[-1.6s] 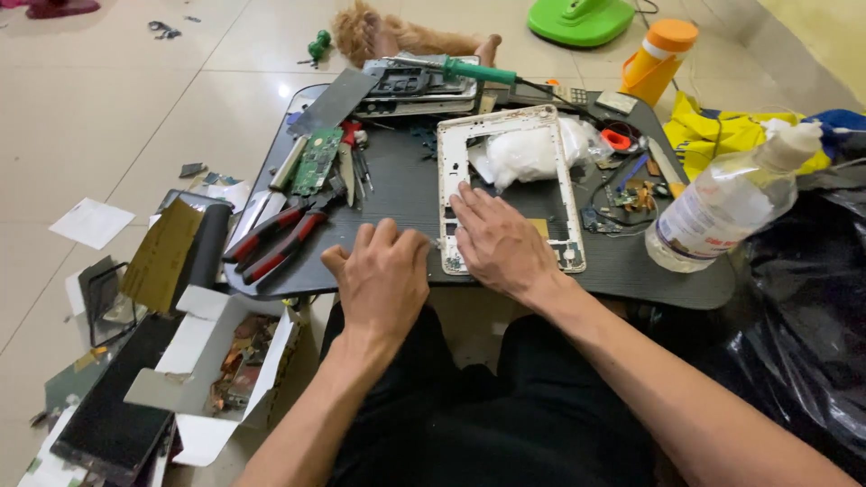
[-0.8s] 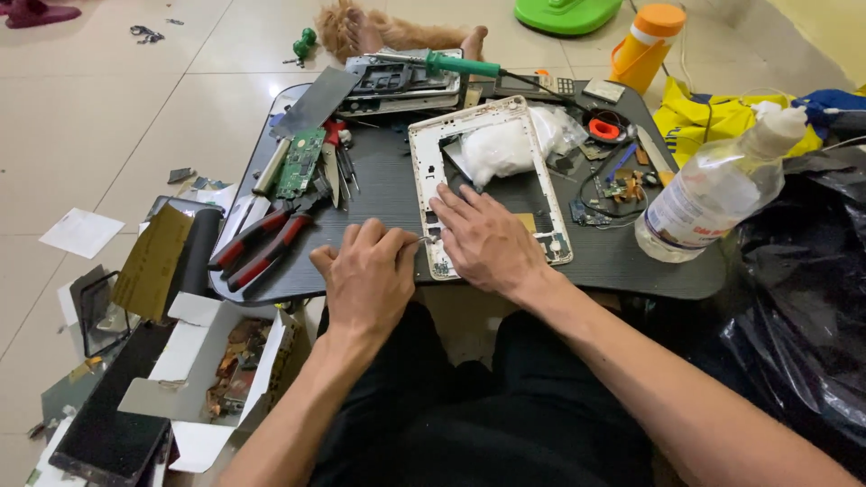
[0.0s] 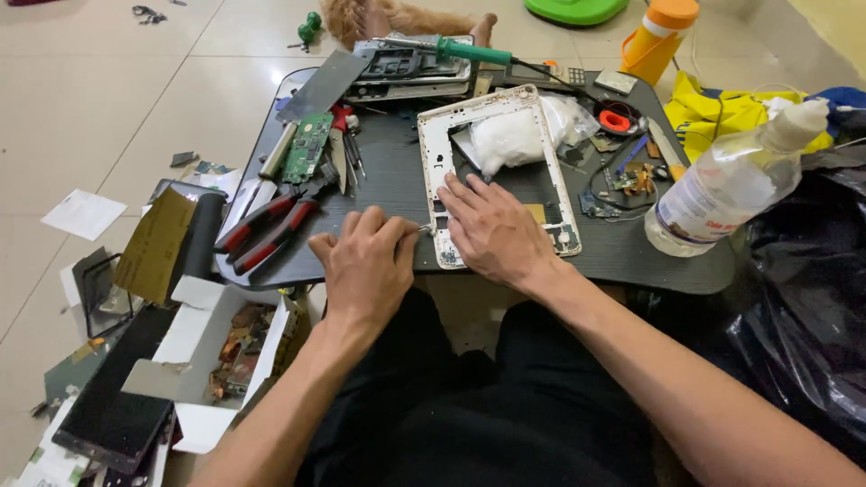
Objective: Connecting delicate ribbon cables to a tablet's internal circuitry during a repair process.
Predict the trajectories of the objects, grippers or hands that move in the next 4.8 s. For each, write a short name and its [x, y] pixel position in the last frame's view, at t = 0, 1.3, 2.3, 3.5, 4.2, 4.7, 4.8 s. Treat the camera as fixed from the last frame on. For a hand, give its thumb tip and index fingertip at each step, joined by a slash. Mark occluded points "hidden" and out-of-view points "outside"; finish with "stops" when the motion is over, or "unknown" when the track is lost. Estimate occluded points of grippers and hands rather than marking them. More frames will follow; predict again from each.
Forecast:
left hand: [412, 230]/[410, 228] [410, 221]/[406, 225] [415, 232]/[415, 229] [413, 231]/[416, 229] [427, 246]/[432, 233] [426, 238]/[415, 225] [422, 237]/[413, 235]

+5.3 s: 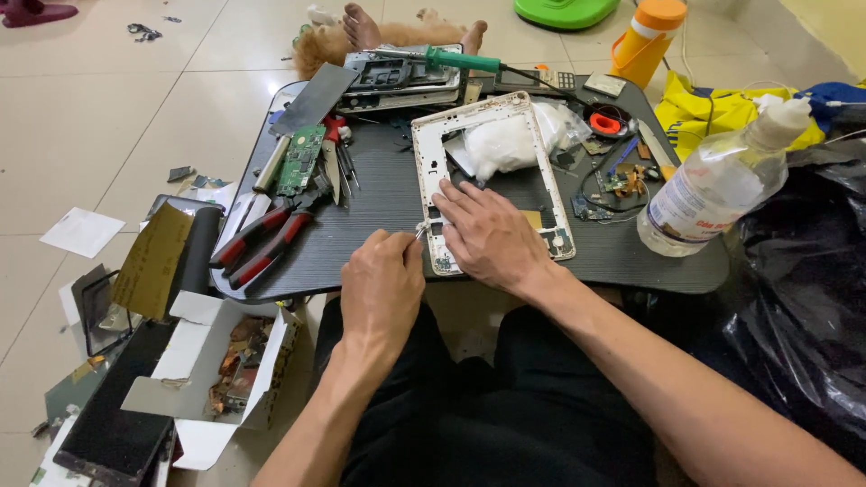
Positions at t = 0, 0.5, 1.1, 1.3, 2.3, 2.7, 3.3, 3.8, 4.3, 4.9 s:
metal tweezers: [415, 237] [420, 226] [413, 215] [416, 219] [421, 225] [419, 226] [417, 226] [411, 224] stops
left hand: [414, 244]/[414, 243] [413, 237]/[420, 232] [408, 226]/[413, 219] [413, 228]/[418, 221] [415, 238]/[418, 233] [415, 235]/[421, 231] [412, 235]/[417, 230] [409, 231]/[414, 225] [407, 232]/[413, 225] [408, 237]/[411, 234]

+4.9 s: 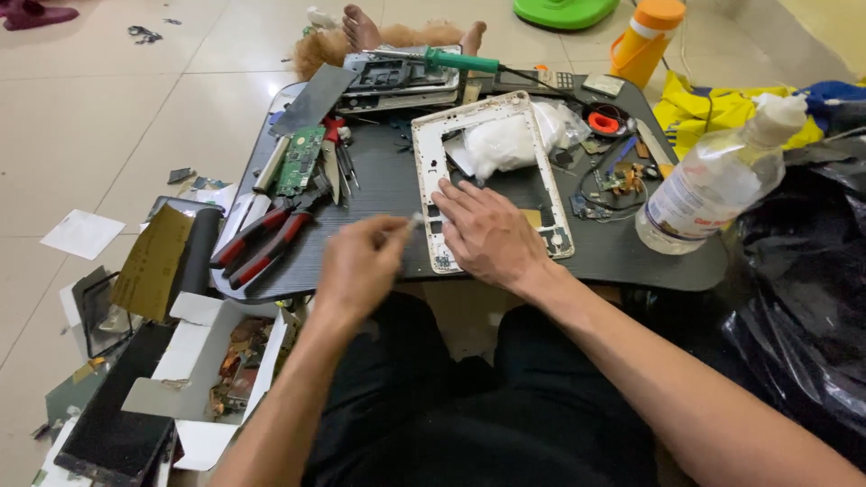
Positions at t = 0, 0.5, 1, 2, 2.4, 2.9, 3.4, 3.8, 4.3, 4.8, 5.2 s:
metal tweezers: [406, 225] [420, 224] [408, 228] [392, 235] [399, 235] [415, 226] [424, 221] [421, 221] [420, 223] [410, 219] [412, 227]
left hand: [407, 236]/[411, 233] [421, 232]/[427, 222] [412, 231]/[417, 223] [406, 240]/[407, 235] [411, 238]/[413, 232] [419, 235]/[420, 226] [421, 234]/[419, 223] [420, 231]/[419, 224] [422, 235]/[421, 227] [405, 230]/[407, 226] [406, 234]/[408, 233]
right hand: [447, 222]/[433, 194] [444, 221]/[436, 208] [444, 225]/[441, 217] [472, 212]/[449, 202] [458, 213]/[450, 203] [442, 220]/[441, 211] [447, 219]/[445, 213] [443, 223]/[443, 216] [442, 222]/[443, 216] [423, 238]/[436, 200] [419, 239]/[438, 206]

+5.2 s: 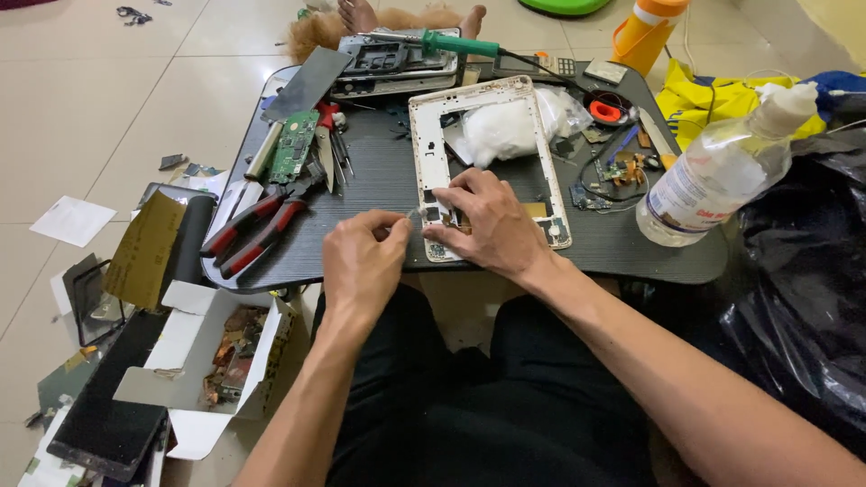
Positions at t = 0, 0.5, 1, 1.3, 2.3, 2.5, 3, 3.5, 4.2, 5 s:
metal tweezers: [409, 218] [413, 226] [415, 223] [415, 225] [411, 225] [410, 225] [401, 236] [404, 215] [413, 233] [411, 228]
left hand: [404, 225]/[405, 224] [409, 233]/[410, 231] [407, 233]/[406, 240] [405, 234]/[404, 244] [412, 230]/[411, 227] [410, 233]/[408, 229] [410, 239]/[409, 234] [401, 225]/[402, 219] [410, 240]/[416, 233] [410, 237]/[409, 234]
right hand: [417, 230]/[436, 196] [422, 226]/[433, 196] [421, 230]/[433, 197] [421, 230]/[434, 196] [421, 229]/[433, 195] [422, 229]/[436, 197] [422, 228]/[434, 197] [442, 210]/[436, 200] [448, 197]/[438, 195] [489, 220]/[485, 215]

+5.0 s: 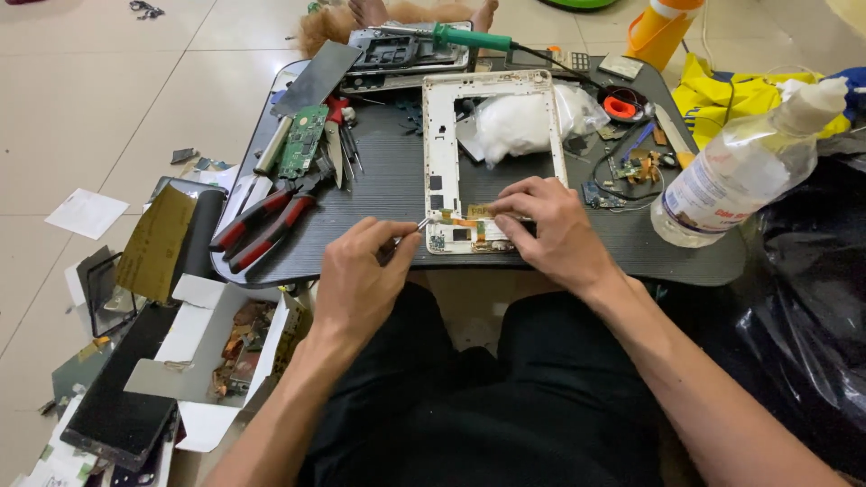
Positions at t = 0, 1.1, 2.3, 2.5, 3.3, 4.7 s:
white tablet frame: [492, 160] [485, 154] [485, 148] [486, 143] [485, 144] [479, 155]
metal tweezers: [418, 226] [438, 246] [422, 254] [413, 243] [449, 255] [401, 236]
left hand: [417, 235]/[416, 231] [440, 253]/[438, 248] [427, 254]/[426, 250] [416, 250]/[413, 247] [446, 268]/[444, 262] [400, 244]/[401, 245]
right hand: [497, 218]/[492, 213] [472, 225]/[478, 214] [462, 217]/[463, 213] [469, 220]/[462, 203] [467, 253]/[460, 238] [436, 232]/[449, 213]

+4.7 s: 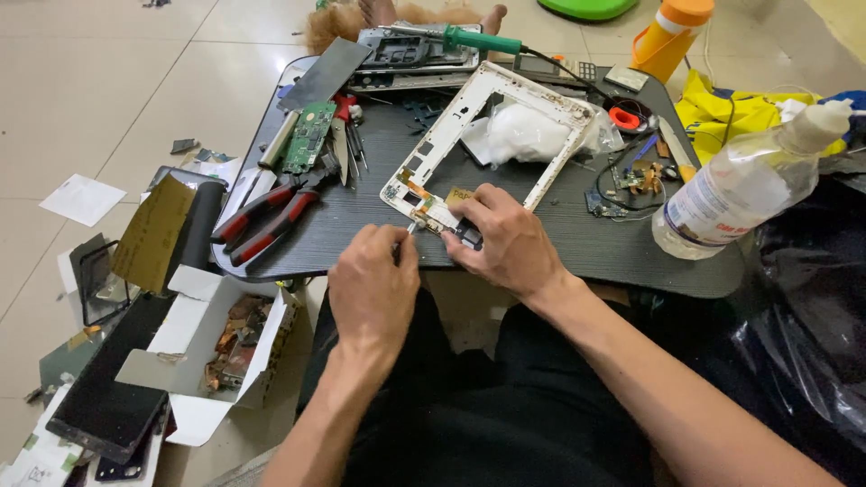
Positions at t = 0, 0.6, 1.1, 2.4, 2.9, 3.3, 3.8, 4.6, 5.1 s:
metal tweezers: [407, 234] [430, 236] [429, 235] [399, 221] [413, 228] [408, 221] [402, 223] [411, 229] [416, 228]
left hand: [406, 242]/[407, 243] [427, 247]/[424, 244] [428, 249]/[422, 242] [396, 230]/[399, 234] [415, 241]/[412, 243] [403, 233]/[405, 236] [400, 235]/[397, 237] [413, 235]/[411, 236] [415, 238]/[414, 239]

